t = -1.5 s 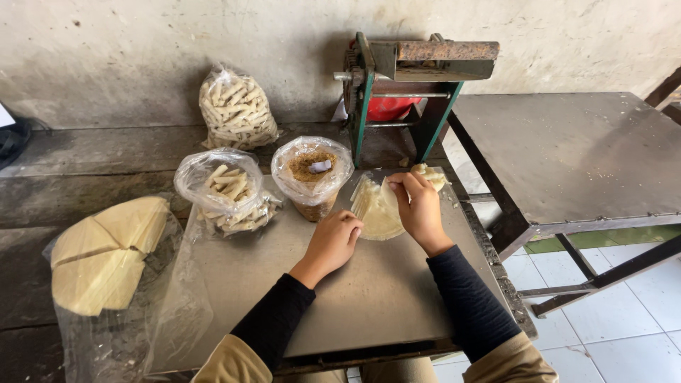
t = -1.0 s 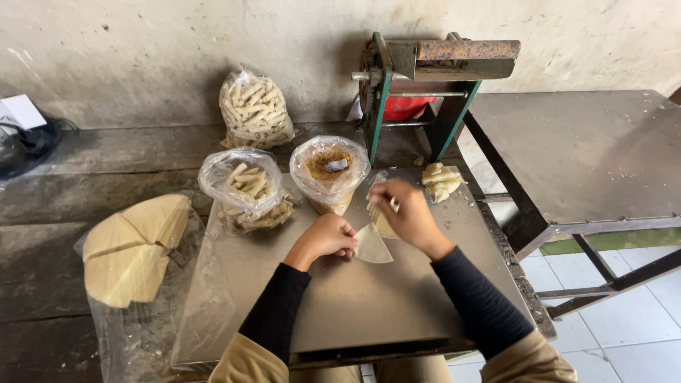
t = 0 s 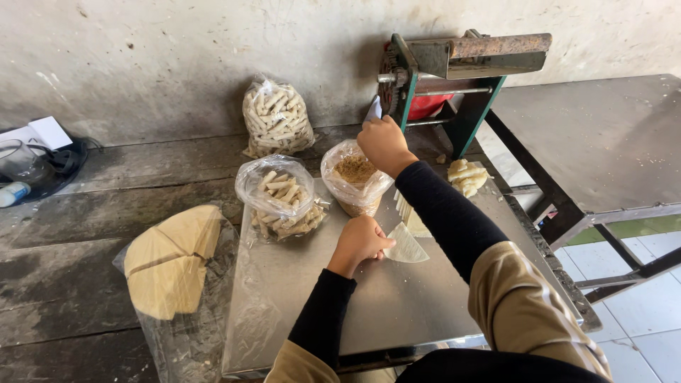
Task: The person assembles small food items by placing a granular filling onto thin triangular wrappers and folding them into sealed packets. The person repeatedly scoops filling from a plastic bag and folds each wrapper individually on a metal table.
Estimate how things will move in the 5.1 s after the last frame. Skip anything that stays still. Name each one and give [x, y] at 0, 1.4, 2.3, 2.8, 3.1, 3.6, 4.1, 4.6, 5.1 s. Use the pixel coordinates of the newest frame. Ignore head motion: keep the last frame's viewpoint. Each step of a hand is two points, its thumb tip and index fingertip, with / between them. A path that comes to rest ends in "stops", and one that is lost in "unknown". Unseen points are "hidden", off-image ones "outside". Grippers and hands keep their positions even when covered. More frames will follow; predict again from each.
small white plastic spoon: hidden [400, 240] [373, 194] [358, 170] stops
left hand: [391, 241]/[381, 250] [388, 255]/[381, 253] [392, 253]/[382, 252] [395, 240]/[390, 245] [398, 251]/[390, 245] [397, 254]/[390, 248] [400, 254]/[392, 247] [397, 253]/[391, 247] [397, 268]/[397, 256]
right hand: [371, 144]/[370, 145] [410, 239]/[406, 236] [429, 255]/[425, 250] [378, 162]/[382, 145] [414, 231]/[418, 220] [422, 249]/[424, 246] [415, 257]/[414, 241] [411, 258]/[408, 247] [413, 259]/[406, 252]

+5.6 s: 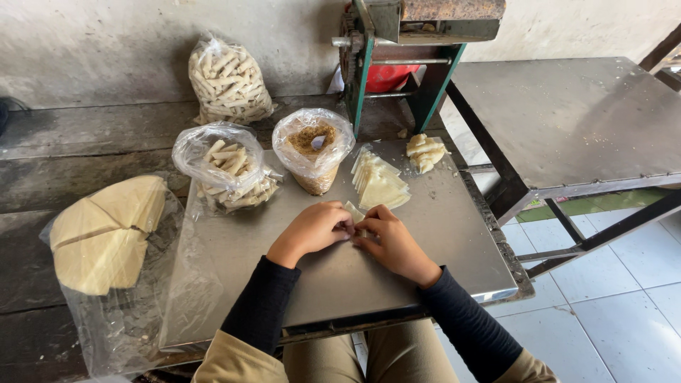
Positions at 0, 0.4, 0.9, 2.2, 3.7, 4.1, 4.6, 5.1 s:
thin triangular wrapper: [354, 221] [353, 222] [352, 220] [352, 216] [349, 212] [351, 216] [353, 217] [351, 207]
left hand: [348, 236]/[348, 229] [349, 242]/[346, 230] [351, 236]/[346, 224] [350, 224]/[338, 223] [348, 211]/[343, 210] [349, 218]/[343, 215] [348, 223]/[344, 216] [351, 214]/[347, 209]
right hand: [356, 242]/[355, 229] [359, 234]/[356, 228] [356, 233]/[353, 227] [356, 222]/[362, 222] [354, 209]/[356, 204] [356, 215]/[356, 212] [373, 215]/[354, 212] [378, 209]/[354, 188]

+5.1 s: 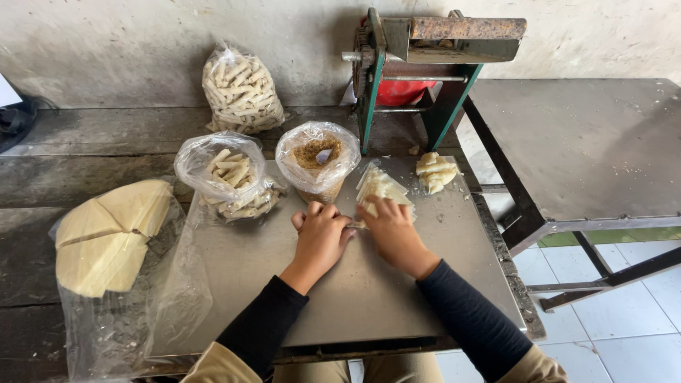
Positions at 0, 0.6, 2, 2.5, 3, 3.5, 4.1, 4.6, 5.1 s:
small white plastic spoon: [323, 155] [323, 155] [323, 155] [324, 155] [320, 155] [319, 156] [318, 157] [350, 174] [351, 242]
thin triangular wrapper: [354, 224] [240, 146] hidden hidden hidden hidden hidden hidden hidden
thin triangular wrapper: hidden [379, 211] [351, 235] [353, 239] stops
left hand: [354, 232]/[350, 226] [236, 152]/[229, 154] [343, 224]/[339, 229] [341, 238]/[333, 231] [340, 239]/[331, 232] [338, 240]/[328, 235] [335, 243]/[328, 236] [335, 246]/[333, 242] [335, 249]/[335, 236]
right hand: [383, 229]/[358, 205] [379, 229]/[378, 222] [353, 223]/[349, 218] [339, 146]/[326, 147] [333, 148]/[323, 150] [334, 141]/[331, 138] [319, 153]/[317, 151] [356, 176]/[355, 172] [358, 239]/[355, 238]

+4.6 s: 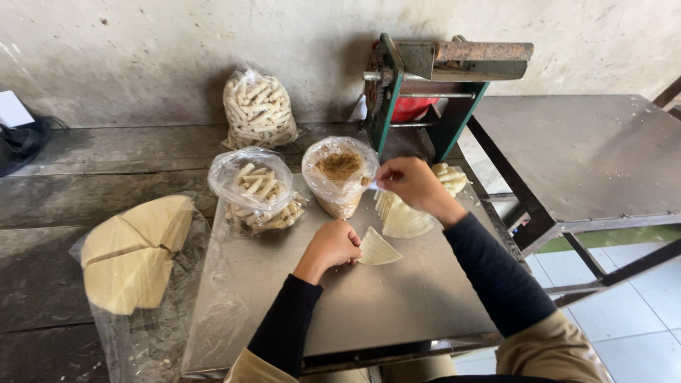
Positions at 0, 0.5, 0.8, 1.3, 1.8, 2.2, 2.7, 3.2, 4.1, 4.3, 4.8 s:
small white plastic spoon: [371, 183] [376, 249] [371, 252] [393, 245] [338, 161] stops
left hand: [359, 253]/[356, 249] [359, 255]/[357, 244] [359, 255]/[357, 244] [362, 250]/[358, 242] [365, 247]/[362, 241] [370, 246]/[363, 241] [370, 247]/[364, 242] [367, 245]/[365, 241] [372, 266]/[369, 252] [376, 252]/[368, 247] [372, 246]/[366, 240]
right hand: [379, 184]/[378, 181] [385, 244]/[382, 243] [387, 255]/[382, 250] [408, 243]/[395, 238] [352, 172]/[357, 154] [396, 257]/[404, 250] [396, 256]/[405, 252] [383, 256]/[383, 244] [381, 262]/[377, 252] [381, 269]/[380, 255] [379, 248]/[382, 245]

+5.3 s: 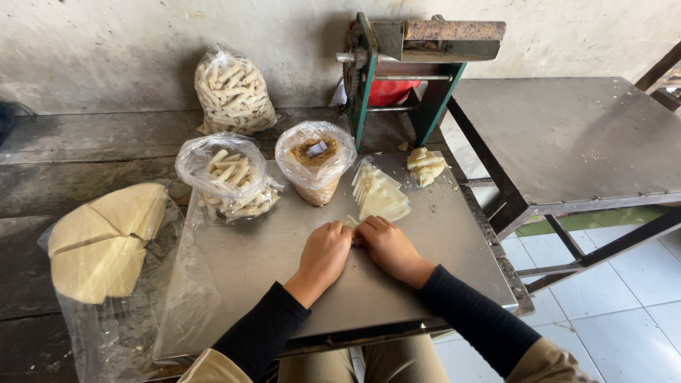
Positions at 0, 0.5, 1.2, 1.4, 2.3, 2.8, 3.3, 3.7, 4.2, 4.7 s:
thin triangular wrapper: [352, 228] [352, 234] [352, 231] [348, 229] [346, 218] [345, 206] [342, 185] hidden hidden hidden
left hand: [344, 241]/[345, 238] [348, 231]/[341, 230] [347, 226]/[340, 228] [340, 226]/[339, 227] [344, 217]/[339, 219] [346, 204]/[341, 203] [337, 190]/[329, 188] [238, 151]/[217, 146] [356, 212]/[359, 212] [356, 213]/[360, 211]
right hand: [360, 240]/[361, 237] [356, 224]/[357, 223] [348, 229]/[360, 223] [357, 232]/[358, 225] [351, 216]/[353, 214] [349, 199]/[353, 197] [370, 226]/[373, 214] [376, 208]/[377, 205] [372, 226]/[377, 210] [371, 213]/[373, 209]

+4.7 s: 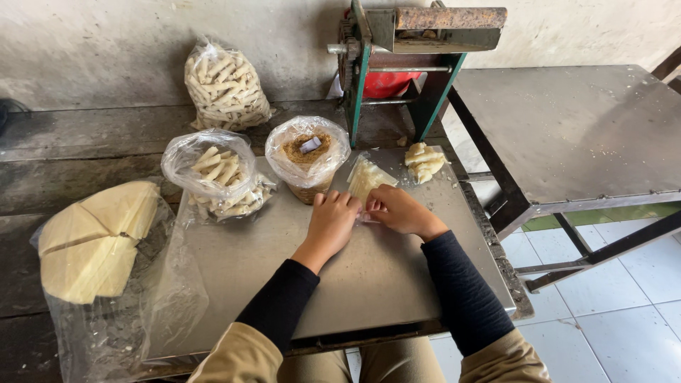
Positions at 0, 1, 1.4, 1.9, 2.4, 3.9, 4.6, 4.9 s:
thin triangular wrapper: [368, 210] [379, 192] [352, 206] [353, 228] [350, 230] stops
left hand: [352, 213]/[356, 211] [356, 209]/[361, 207] [337, 193]/[343, 208] [342, 219]/[329, 216] [333, 221]/[327, 219] [330, 222]/[325, 218] [333, 224]/[324, 221] [334, 224]/[325, 225]
right hand: [368, 213]/[370, 209] [388, 182]/[387, 179] [356, 204]/[350, 199] [324, 137]/[324, 136] [323, 134]/[326, 130] [321, 130]/[315, 129] [320, 141]/[315, 142] [320, 140]/[319, 134]

